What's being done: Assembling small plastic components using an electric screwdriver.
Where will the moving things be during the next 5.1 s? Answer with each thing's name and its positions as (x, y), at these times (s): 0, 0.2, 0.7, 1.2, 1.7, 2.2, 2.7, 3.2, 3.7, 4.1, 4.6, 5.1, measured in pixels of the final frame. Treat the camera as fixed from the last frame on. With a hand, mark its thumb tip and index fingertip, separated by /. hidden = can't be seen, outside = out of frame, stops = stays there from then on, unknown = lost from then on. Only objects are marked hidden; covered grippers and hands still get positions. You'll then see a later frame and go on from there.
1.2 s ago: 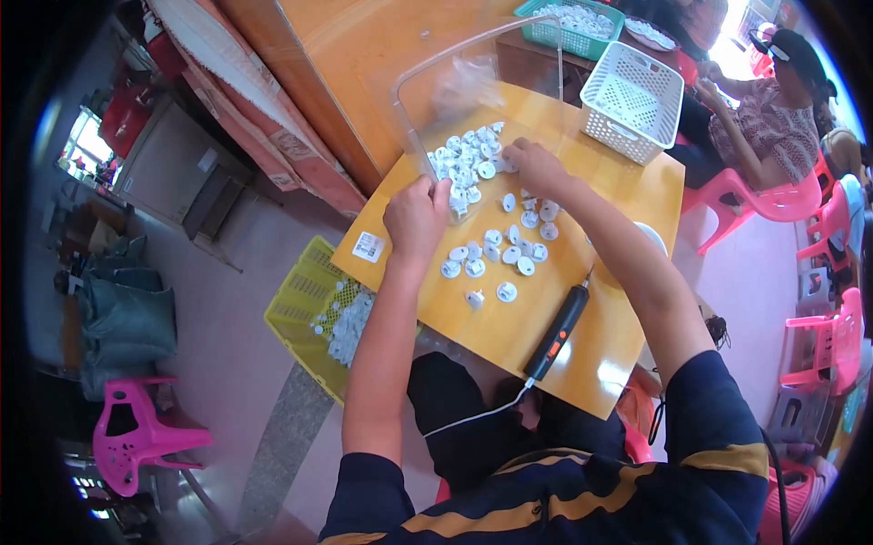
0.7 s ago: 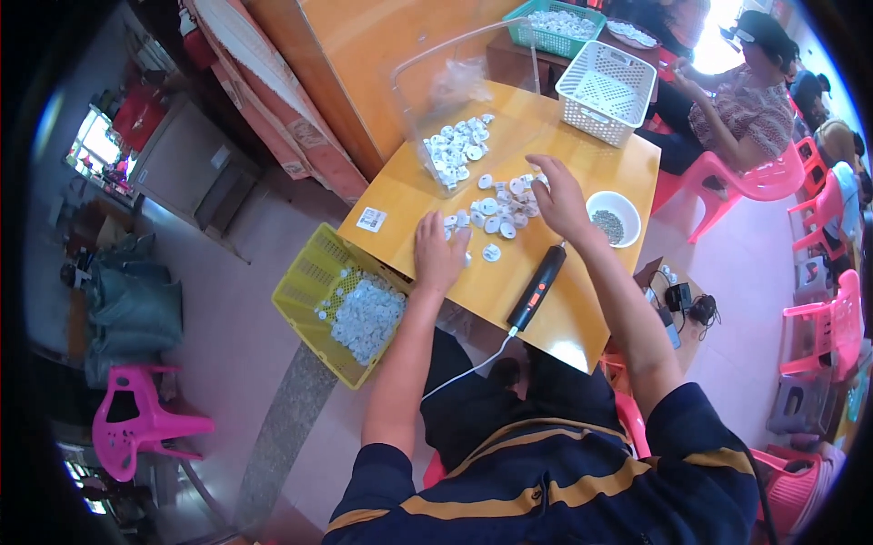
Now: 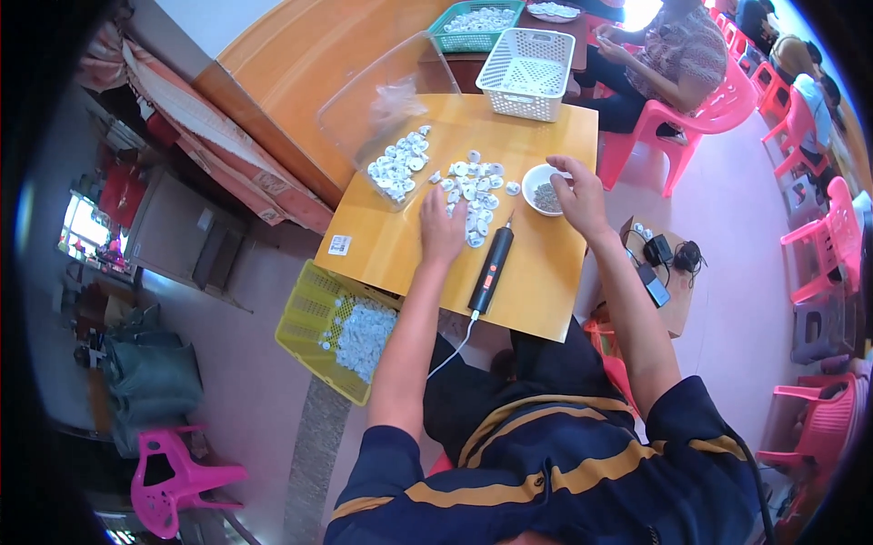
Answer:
black electric screwdriver: (491, 268) (491, 268) (493, 265) (484, 360) (471, 357) (441, 339) (446, 340) (427, 344) (430, 343) (436, 342) stops
pile of white round plastic components: (473, 195) (476, 194) (476, 194) (476, 194) (476, 194) (488, 198) (508, 221) (516, 215) (519, 234) (512, 235) (509, 226) (513, 223)
left hand: (464, 204)/(438, 186) (483, 244)/(462, 227) (500, 278)/(483, 269) (491, 367)/(489, 352) (484, 363)/(478, 350) (457, 352)/(451, 339) (461, 349)/(455, 338) (444, 348)/(438, 338) (447, 351)/(439, 341) (452, 349)/(445, 340) (459, 350)/(452, 342) (452, 347)/(445, 340)
right hand: (557, 175)/(552, 159) (566, 178)/(561, 173) (551, 192)/(551, 190) (543, 170)/(546, 169) (537, 175)/(536, 172) (436, 198)/(438, 178) (484, 239)/(476, 216) (461, 261)/(461, 253) (475, 167)/(471, 151) (484, 191)/(482, 180) (463, 226)/(462, 202) (467, 277)/(462, 250)

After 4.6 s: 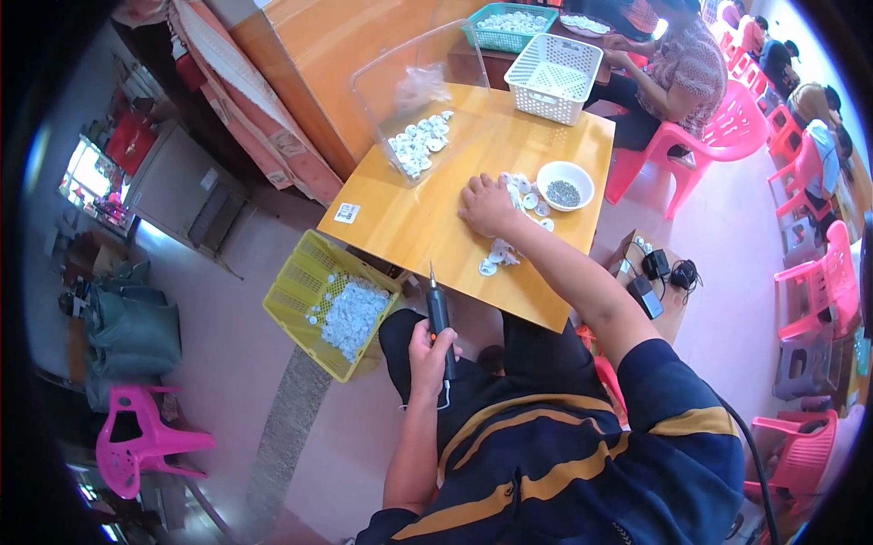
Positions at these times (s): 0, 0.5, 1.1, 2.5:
black electric screwdriver: (441, 324) (435, 323) (452, 325) (490, 372)
left hand: (451, 331)/(444, 323) (445, 328)/(438, 321) (463, 331)/(457, 320) (496, 377)/(496, 357)
right hand: (467, 212)/(469, 189) (467, 261)/(465, 234) (556, 178)/(555, 170) (517, 297)/(512, 292)

